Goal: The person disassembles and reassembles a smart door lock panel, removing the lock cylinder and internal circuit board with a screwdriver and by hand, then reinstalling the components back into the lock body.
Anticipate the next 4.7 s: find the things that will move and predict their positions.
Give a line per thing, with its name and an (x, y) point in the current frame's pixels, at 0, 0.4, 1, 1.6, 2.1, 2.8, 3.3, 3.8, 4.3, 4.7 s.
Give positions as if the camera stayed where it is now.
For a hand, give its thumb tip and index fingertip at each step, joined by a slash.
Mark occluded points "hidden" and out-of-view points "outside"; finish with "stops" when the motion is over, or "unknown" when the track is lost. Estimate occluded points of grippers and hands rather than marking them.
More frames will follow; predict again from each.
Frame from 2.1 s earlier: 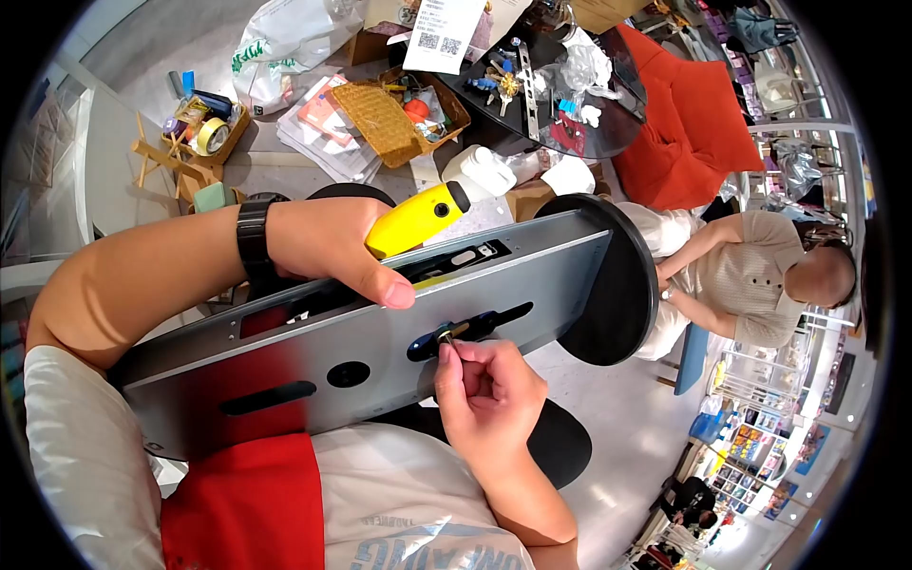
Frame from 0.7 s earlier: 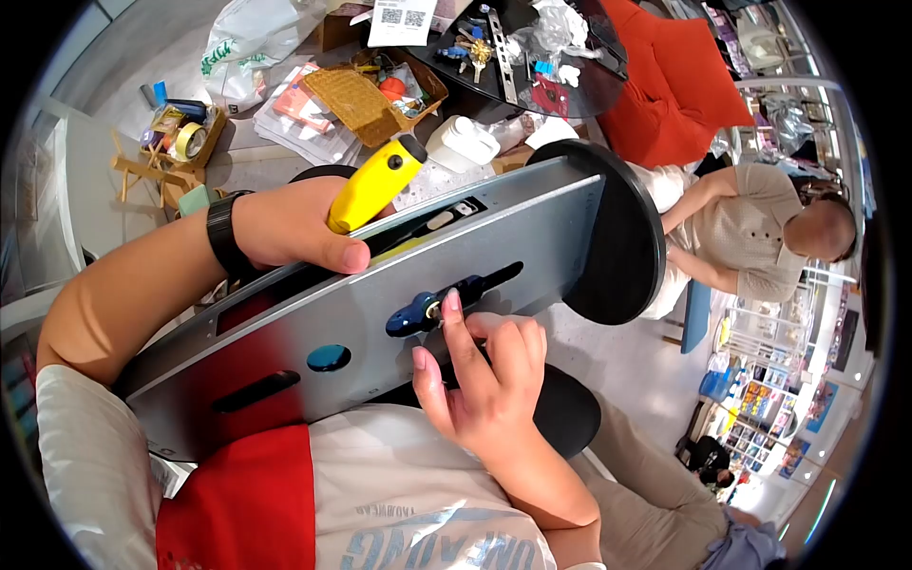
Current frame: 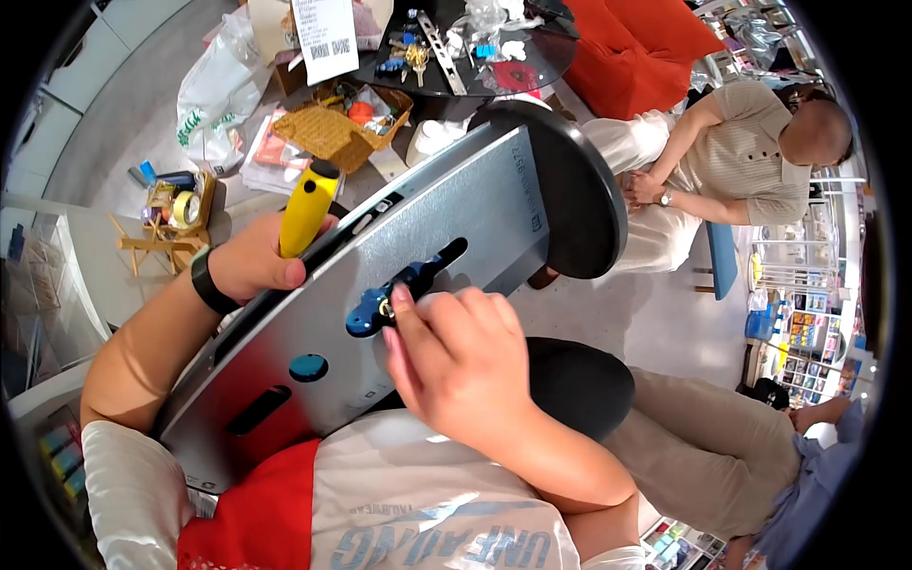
silver door lock panel with round black base: (363, 292) (351, 314) (346, 323) (339, 326) (343, 330) (357, 330) (354, 332) (358, 330) (356, 328) (348, 325)
yellow-handled screwdriver: (306, 211) (316, 213) (318, 210) (338, 207) (347, 206) (363, 202) (363, 208) (368, 212) (362, 212) (355, 211)
brass lock cylinder with key: (388, 305) (396, 305) (392, 311) (391, 304) (387, 305) (388, 309) (403, 308) stops
left hand: (297, 277)/(345, 245) (303, 278)/(359, 242) (336, 259)/(359, 242) (348, 268)/(364, 266) (356, 274)/(373, 265) (370, 271)/(368, 273) (366, 277)/(374, 279) (363, 287)/(367, 285) (359, 287)/(381, 280) (354, 287)/(379, 276)
right hand: (404, 337)/(400, 298) (785, 413)/(791, 388) (433, 372)/(441, 357) (392, 320)/(402, 323) (395, 319)/(397, 323) (391, 322)/(396, 326) (400, 325)/(404, 324) (410, 332)/(414, 332) (408, 333)/(408, 327) (403, 332)/(402, 317)

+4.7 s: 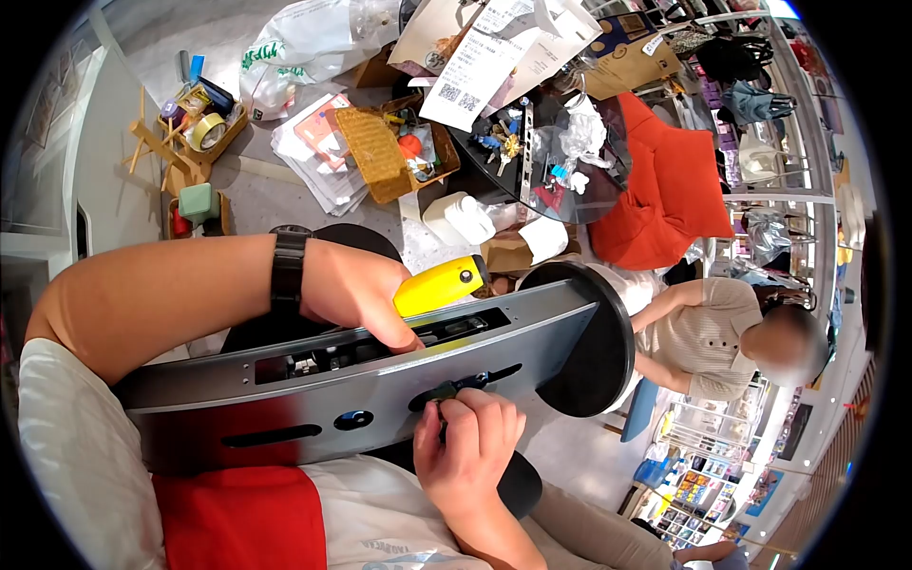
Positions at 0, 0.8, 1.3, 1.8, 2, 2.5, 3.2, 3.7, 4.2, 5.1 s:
silver door lock panel with round black base: (382, 385) (384, 387) (380, 389) (388, 382) (402, 373) (407, 392) (428, 400) (438, 422) (445, 422) (448, 413)
yellow-handled screwdriver: (436, 286) (443, 287) (441, 287) (420, 277) (421, 278) (430, 290) (463, 286) (484, 398) (483, 410) (447, 429)
brass lock cylinder with key: (442, 395) (442, 395) (436, 405) (431, 396) (424, 389) (420, 386) (450, 384) hidden hidden (489, 398)
left hand: (412, 358)/(423, 350) (413, 348)/(390, 343) (409, 353)/(406, 350) (392, 349)/(410, 326) (409, 342)/(426, 320) (411, 348)/(421, 323) (461, 324)/(461, 317) (477, 417)/(478, 384) (470, 409)/(479, 397) (458, 399)/(475, 402)
right hand: (426, 408)/(439, 400) (429, 407)/(448, 399) (437, 410)/(448, 400) (469, 448)/(485, 442) (478, 424)/(484, 410) (464, 420)/(448, 389) (504, 438)/(476, 403) (500, 423)/(472, 395) stops

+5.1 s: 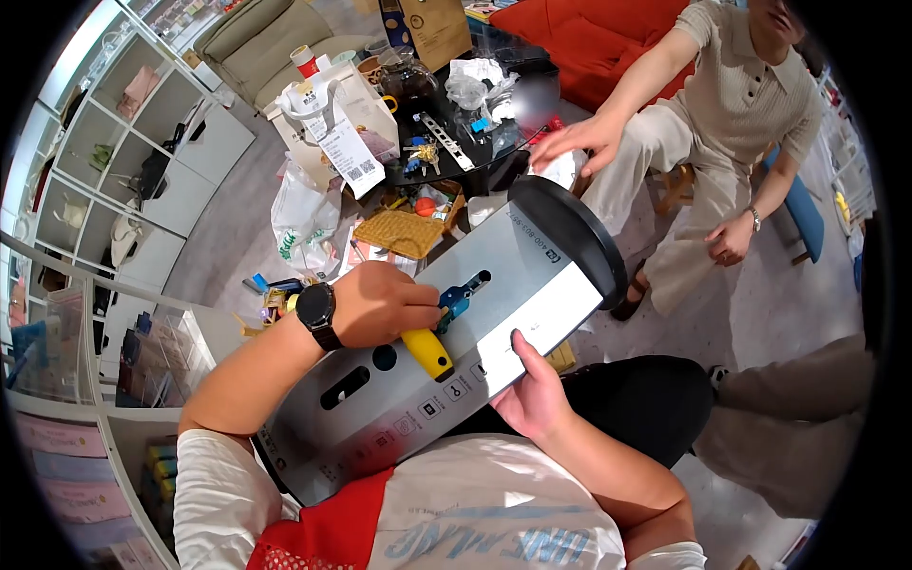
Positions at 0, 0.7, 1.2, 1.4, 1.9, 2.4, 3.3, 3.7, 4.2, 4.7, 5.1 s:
silver door lock panel with round black base: (435, 342) (424, 345) (412, 354) (398, 343) (401, 340) (394, 362) (467, 339) (479, 335) (476, 335) (469, 320) (472, 301)
yellow-handled screwdriver: (425, 351) (407, 307) (376, 278) (384, 277) (408, 294) (414, 287) (425, 299) (578, 404) (522, 403) (501, 405) (503, 399)
brass lock cylinder with key: (446, 312) (435, 320) (428, 325) (416, 321) (429, 325) (423, 324) hidden hidden hidden hidden hidden
left hand: (417, 325)/(427, 319) (396, 307)/(403, 287) (378, 301)/(357, 275) (384, 301)/(363, 275) (396, 320)/(379, 296) (404, 318)/(387, 299) (393, 323)/(391, 298) (420, 384)/(430, 344) (435, 397)/(435, 338) (422, 408)/(424, 348) (420, 392)/(423, 304)
right hand: (519, 332)/(486, 323) (508, 340)/(480, 326) (505, 358)/(479, 337) (504, 398)/(495, 387) (440, 339)/(438, 324) (433, 332)/(426, 324) (428, 327)/(438, 290) (553, 409)/(562, 406) (501, 407)/(494, 394) (484, 403)/(477, 390) (471, 413)/(471, 406)

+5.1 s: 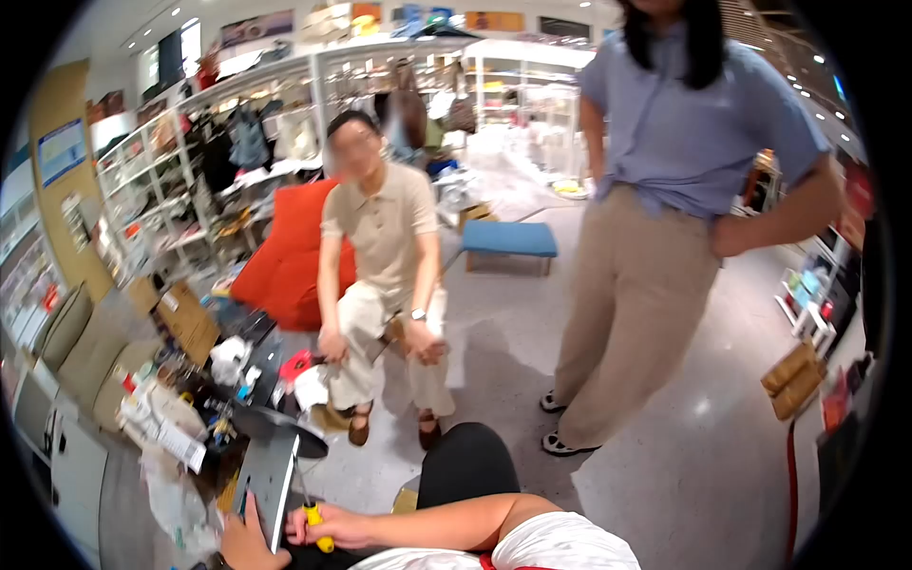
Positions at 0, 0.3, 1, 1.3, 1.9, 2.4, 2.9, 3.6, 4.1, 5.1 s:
silver door lock panel with round black base: (266, 484) (243, 511) (220, 499) (220, 498) (214, 505) (216, 508) (216, 516) (214, 519) (226, 493) (215, 516)
yellow-handled screwdriver: (316, 523) (317, 516) (262, 490) (250, 489) (253, 493) (258, 492) (265, 502) (252, 498) (250, 502) (250, 513)
left hand: (280, 548)/(245, 498) (245, 533)/(237, 476) (193, 507)/(209, 493) (191, 507)/(210, 497) (191, 512)/(209, 496) (201, 515)/(213, 487) (202, 513)/(216, 485) (207, 519)/(214, 479) (207, 526)/(216, 499) (202, 526)/(200, 491)
right hand: (306, 539)/(302, 536) (311, 538)/(305, 536) (242, 500)/(253, 503) (236, 498)/(245, 501) (238, 502)/(248, 502) (241, 504)/(250, 503) (247, 499)/(250, 501) (240, 502)/(249, 512) (240, 503)/(250, 505) (242, 520)/(249, 518)

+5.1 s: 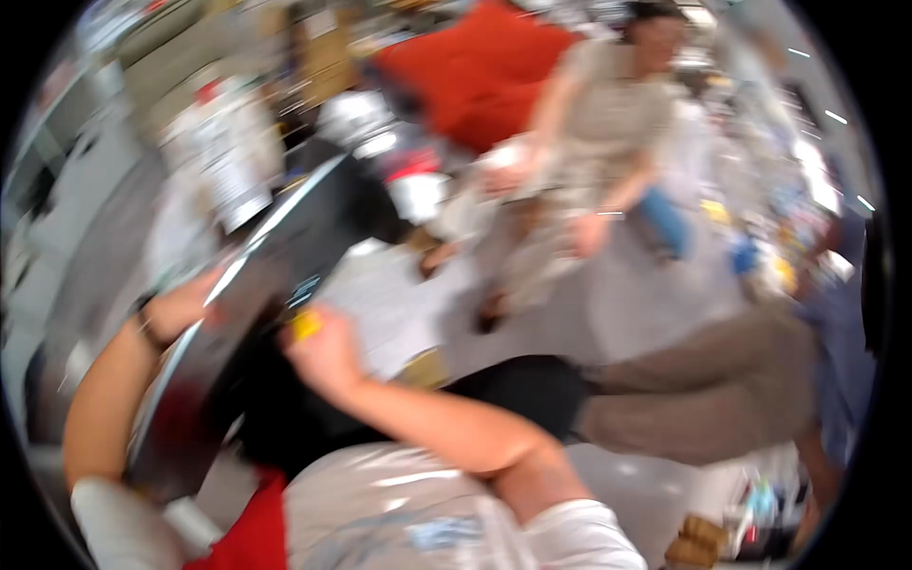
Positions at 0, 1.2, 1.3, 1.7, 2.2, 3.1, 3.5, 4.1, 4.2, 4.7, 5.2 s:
silver door lock panel with round black base: (249, 306) (245, 297) (244, 297) (241, 298) (232, 300) (250, 309) (256, 311) (263, 314) (266, 318) (271, 324) (277, 326)
yellow-handled screwdriver: (304, 323) (349, 345) (349, 341) (324, 304) (316, 309) (325, 309) (334, 319) (343, 329) (343, 328) (344, 330) (371, 312)
brass lock cylinder with key: hidden (266, 290) (264, 287) (256, 287) (256, 288) (273, 291) (280, 295) (287, 301) (290, 302) (293, 302) (297, 305)
left hand: (223, 319)/(244, 260) (175, 289)/(227, 249) (175, 290)/(228, 247) (181, 283)/(226, 246) (167, 288)/(208, 263) (189, 293)/(230, 269) (196, 301)/(235, 273) (199, 308)/(236, 287) (204, 309)/(231, 297) (208, 299)/(233, 297) (205, 300)/(241, 286)
right hand: (287, 329)/(297, 329) (342, 360)/(345, 347) (341, 356)/(349, 343) (302, 313)/(314, 301) (291, 321)/(305, 313) (301, 330)/(315, 316) (307, 336)/(321, 327) (314, 346)/(328, 333) (314, 346)/(330, 335) (316, 349)/(332, 338) (371, 331)/(371, 316)

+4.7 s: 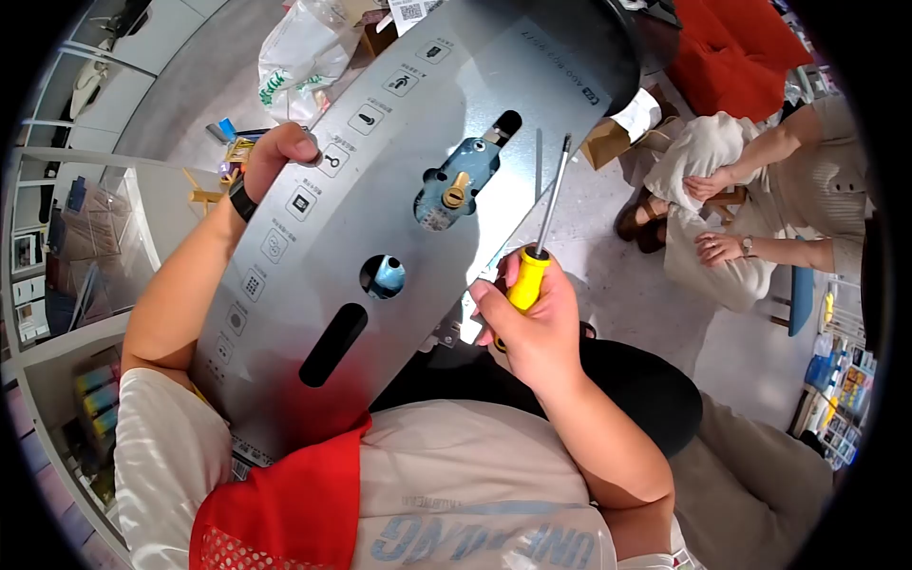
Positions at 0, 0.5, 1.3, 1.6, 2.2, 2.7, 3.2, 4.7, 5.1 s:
silver door lock panel with round black base: (406, 214) (411, 216) (406, 211) (404, 207) (379, 214) (368, 217) (307, 322) (462, 331) (429, 304)
yellow-handled screwdriver: (529, 276) (601, 290) (505, 176) (497, 177) hidden hidden hidden (519, 276) (538, 297)
left hand: (305, 142)/(348, 147) (300, 146)/(370, 135) (307, 148)/(364, 146) (302, 148)/(345, 151) (313, 141)/(373, 137) (313, 140)/(366, 140) (353, 123)/(385, 97) (442, 261)/(462, 252) (407, 252)/(400, 212)
right hand: (474, 287)/(503, 279) (590, 322)/(597, 294) (580, 225)/(538, 178) (611, 241)/(579, 195) (606, 253)/(583, 212) (609, 252)/(592, 215) (621, 287)/(615, 253) (388, 254)/(446, 288) (393, 271)/(437, 264)

